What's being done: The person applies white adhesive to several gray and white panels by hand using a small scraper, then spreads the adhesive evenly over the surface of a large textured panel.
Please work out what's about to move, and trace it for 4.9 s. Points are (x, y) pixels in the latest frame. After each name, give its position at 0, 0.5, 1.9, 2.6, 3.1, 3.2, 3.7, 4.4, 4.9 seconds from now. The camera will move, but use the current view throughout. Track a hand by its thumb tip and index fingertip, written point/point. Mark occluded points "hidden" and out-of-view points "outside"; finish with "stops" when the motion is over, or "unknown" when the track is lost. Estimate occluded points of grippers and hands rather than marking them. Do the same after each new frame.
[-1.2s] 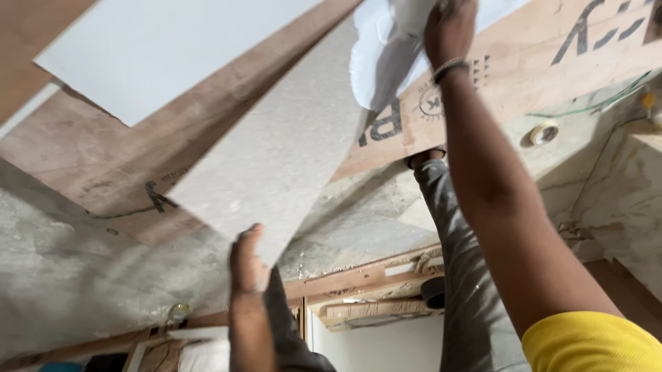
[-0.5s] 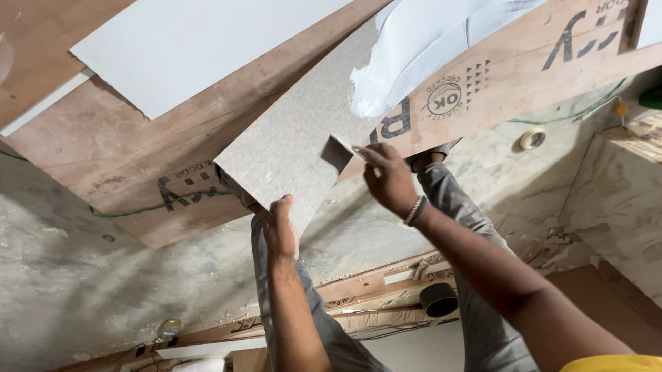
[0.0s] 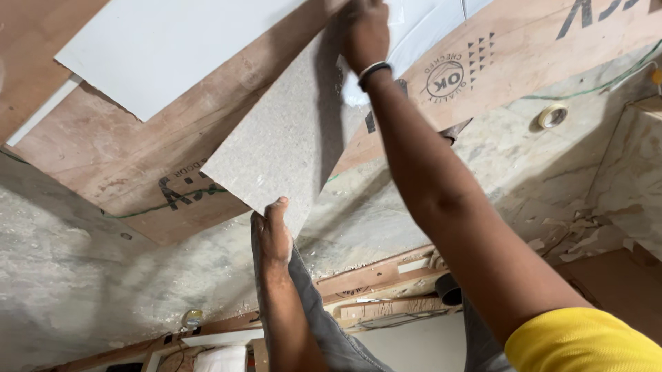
long gray textured panel: (316, 109) (329, 90) (306, 111) (303, 108) (313, 104) (315, 101) (309, 106) (330, 99) (329, 107)
small flat scraper: (335, 8) (332, 129) (384, 74) (407, 32) (311, 128) (311, 160) (322, 149) (338, 133) (389, 94)
left hand: (281, 198)/(287, 197) (271, 200)/(267, 181) (259, 198)/(258, 184) (262, 197)/(266, 191) (266, 194)/(271, 190) (268, 192)/(272, 192) (283, 191)/(269, 186) (276, 174)/(286, 167) (243, 192)/(245, 152)
right hand: (353, 16)/(354, 3) (348, 147)/(340, 126) (408, 95)/(402, 77) (415, 39)/(413, 25) (332, 156)/(319, 133) (336, 181)/(321, 160) (369, 44)/(372, 24) (357, 154)/(350, 125) (399, 119)/(396, 110)

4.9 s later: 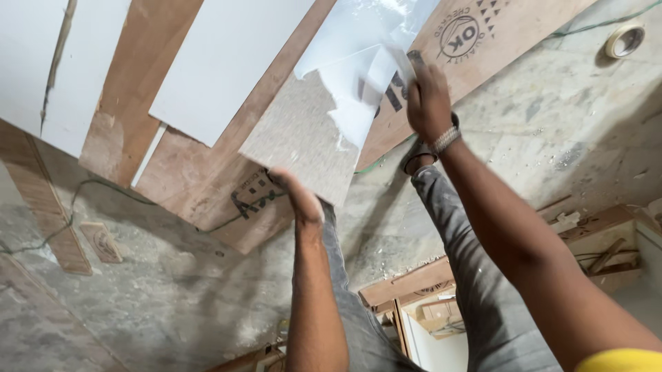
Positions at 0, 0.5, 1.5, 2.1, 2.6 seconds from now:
small flat scraper: (398, 64) (321, 69) (268, 153) (242, 144) (315, 95)
left hand: (278, 172)/(281, 146) (294, 171)/(309, 147) (299, 165)/(320, 151) (287, 175)/(301, 151) (305, 166)/(318, 145)
right hand: (414, 84)/(409, 77) (337, 80)/(333, 67) (305, 175)/(293, 151) (275, 170)/(265, 142) (335, 120)/(325, 96)

